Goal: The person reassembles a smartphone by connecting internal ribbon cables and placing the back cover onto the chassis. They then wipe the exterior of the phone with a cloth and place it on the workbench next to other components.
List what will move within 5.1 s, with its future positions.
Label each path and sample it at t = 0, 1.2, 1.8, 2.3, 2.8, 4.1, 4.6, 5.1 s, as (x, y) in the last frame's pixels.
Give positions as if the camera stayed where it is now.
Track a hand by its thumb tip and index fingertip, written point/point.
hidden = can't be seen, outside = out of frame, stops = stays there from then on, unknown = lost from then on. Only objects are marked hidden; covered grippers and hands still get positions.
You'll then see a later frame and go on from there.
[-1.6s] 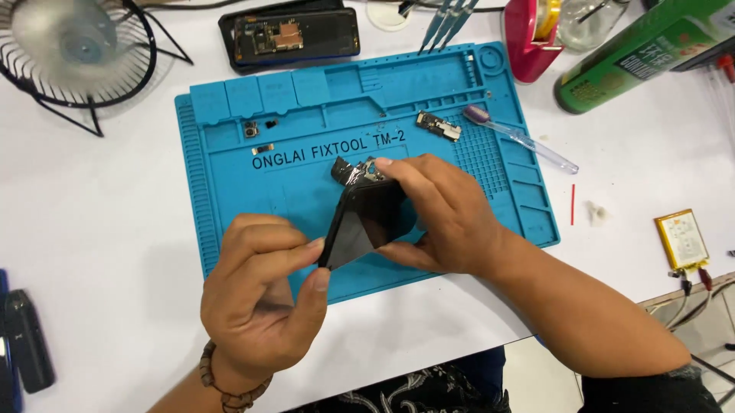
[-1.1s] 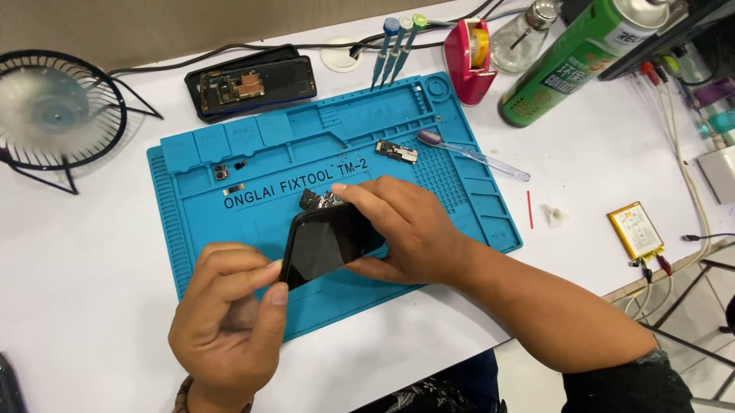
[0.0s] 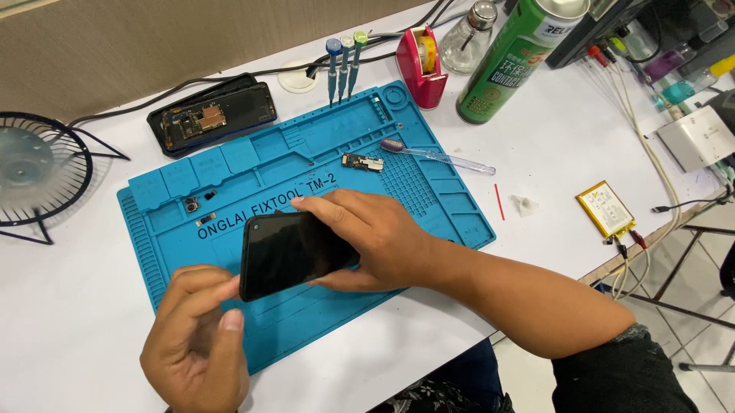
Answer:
black smartphone: (296, 254) (276, 287) (278, 289) (278, 288) (274, 295) (261, 307) (274, 296) (282, 288)
wooden desk drawer: (620, 259) (620, 259) (620, 259) (620, 259) (620, 259) (620, 259) (653, 271) (635, 272)
left hand: (233, 307)/(234, 280) (220, 286)/(239, 274) (228, 297)/(241, 290) (233, 295)/(247, 291) (228, 287)/(249, 284) (200, 308)/(261, 250) (226, 297)/(274, 243) (217, 293)/(289, 246)
right hand: (304, 275)/(296, 206) (307, 292)/(282, 239) (306, 269)/(287, 237) (310, 255)/(289, 236) (303, 286)/(279, 244) (586, 293)/(590, 289) (586, 288)/(588, 289) (578, 293)/(581, 281)

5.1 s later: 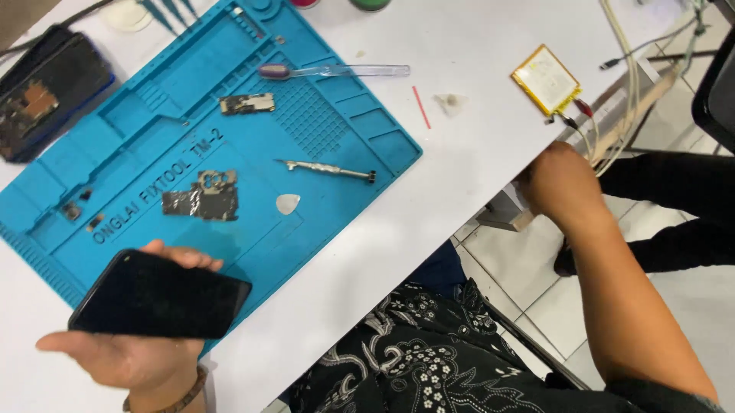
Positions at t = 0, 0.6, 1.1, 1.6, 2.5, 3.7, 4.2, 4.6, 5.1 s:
black smartphone: (163, 296) (195, 373) (302, 376) (307, 381) (314, 385) (305, 391) (307, 397) stops
crumpled white cloth: hidden (424, 213) (320, 305) (314, 325) (312, 331) (293, 336) (298, 343) (297, 343) (291, 345)
left hand: (54, 344)/(167, 242) (96, 387)/(249, 303) (247, 361)/(339, 333) (252, 366)/(350, 349) (265, 374)/(357, 357) (257, 375)/(347, 364) (261, 384)/(348, 367) stops
right hand: (527, 181)/(530, 166) (433, 216)/(435, 216) (330, 303)/(326, 301) (324, 327)/(315, 329) (320, 349)/(319, 347) (298, 354)/(298, 355) (301, 362)/(300, 363) (301, 363)/(299, 365) (293, 365)/(297, 367)

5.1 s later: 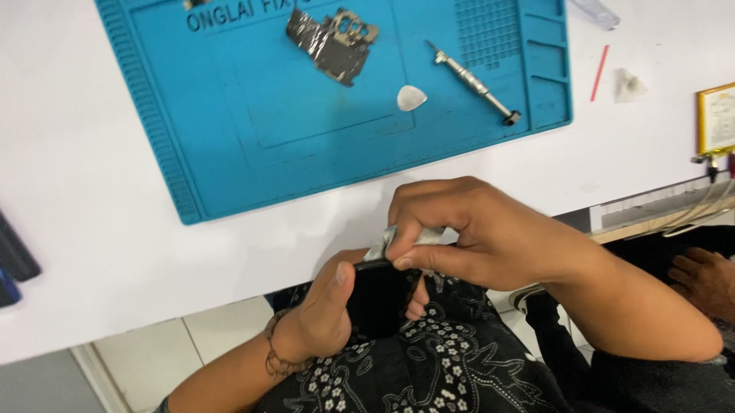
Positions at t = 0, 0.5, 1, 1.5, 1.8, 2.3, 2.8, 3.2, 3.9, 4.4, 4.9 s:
black smartphone: (381, 298) (380, 305) (374, 295) (358, 283) (338, 245) (318, 235) (299, 195) (323, 280) (400, 323) (398, 268) (396, 269)
crumpled white cloth: (404, 240) (453, 247) outside outside outside (696, 201) (633, 208) (595, 200) (629, 209) (718, 243) (687, 231)
left hand: (347, 261)/(421, 285) (342, 254)/(421, 288) (318, 249)/(408, 257) (299, 240)/(385, 241) (260, 209)/(367, 200) (243, 200)/(342, 183) (286, 165)/(313, 150) (252, 233)/(352, 233) (358, 265)/(449, 277) (346, 235)/(436, 226) (352, 234)/(423, 218)
right hand: (403, 260)/(398, 265) (427, 265)/(422, 264) (718, 41)/outside outside (730, 143)/(728, 118) (701, 207)/(687, 184) (627, 212)/(628, 200) (595, 201)/(599, 189) (621, 212)/(618, 201) (688, 238)/(703, 236) (671, 239)/(669, 227)

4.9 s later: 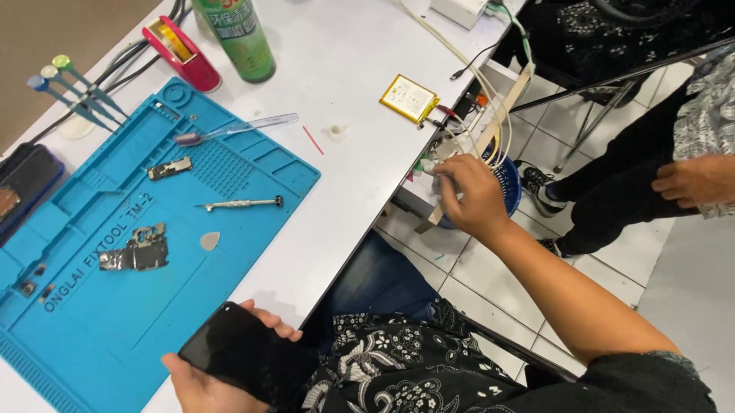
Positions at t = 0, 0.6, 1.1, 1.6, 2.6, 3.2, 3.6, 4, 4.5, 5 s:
black smartphone: (247, 354) (259, 370) (247, 364) (229, 367) (222, 373) outside outside outside outside outside
dark blue phone with pink rubber band: hidden hidden hidden (714, 315) (565, 244) (321, 129) (232, 135) (192, 150) (152, 170) (143, 189)
wooden desk drawer: (469, 138) (474, 136) (449, 122) (466, 152) stops
left hand: (170, 355)/(251, 302) (171, 370)/(253, 312) (164, 369)/(242, 307) (156, 377)/(237, 311) (153, 380)/(234, 315) outside/(144, 358) outside/(39, 401) outside/(42, 404) outside/(19, 401) outside
right hand: (444, 177)/(435, 172) (435, 193)/(439, 176) (410, 189)/(413, 164) (493, 277)/(520, 229) (487, 262)/(465, 254) (333, 200)/(322, 136) (277, 166)/(241, 147) (233, 155)/(199, 155) (217, 165)/(151, 191) (202, 171)/(140, 223)

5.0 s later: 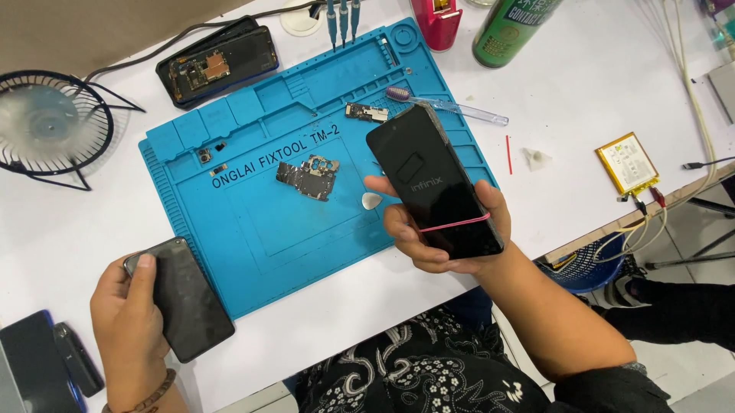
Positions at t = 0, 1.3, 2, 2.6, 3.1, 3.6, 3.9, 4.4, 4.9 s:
black smartphone: (184, 299) (198, 274) (179, 269) (244, 65) (243, 66) (226, 82) stops
dark blue phone with pink rubber band: (435, 184) (410, 244) (377, 250) (373, 255) (371, 253) (371, 250) (369, 253) (360, 251) (367, 247)
black motherboard cover plate: (309, 177) (309, 177) (309, 177) (309, 177) (309, 177) (318, 183) (247, 116) (221, 73) (189, 87)
left hand: (141, 258)/(153, 259) (213, 271)/(138, 253) (196, 277)/(114, 249) (244, 105)/(234, 36) (249, 96)/(232, 33) (304, 183)/(299, 156) (232, 116)/(233, 90) (196, 53)/(185, 63) (252, 217)/(239, 189)
right hand: (481, 185)/(371, 184) (414, 293)/(405, 210) (382, 277)/(384, 220) (381, 283)/(380, 226) (380, 280)/(379, 223) (381, 272)/(373, 222) (376, 281)/(375, 230) (369, 284)/(359, 230) (373, 193)/(360, 158)

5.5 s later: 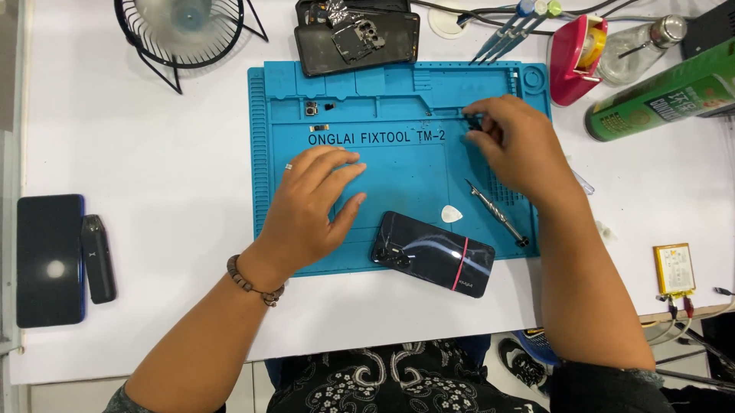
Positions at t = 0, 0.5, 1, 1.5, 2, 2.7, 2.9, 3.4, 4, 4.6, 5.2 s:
black and silver speaker module: (474, 122) (462, 124) (443, 122) (430, 129) (452, 131) (435, 124) (437, 125) (443, 145) (456, 120) (452, 138) (436, 111)
right hand: (475, 135)/(472, 109) (473, 124)/(468, 107) (451, 134)/(454, 106) (438, 136)/(436, 117) (460, 137)/(459, 120) (441, 134)/(444, 113) (442, 134)/(445, 114) (453, 148)/(452, 133) (466, 125)/(465, 113) (459, 148)/(458, 129) (439, 121)/(444, 103)

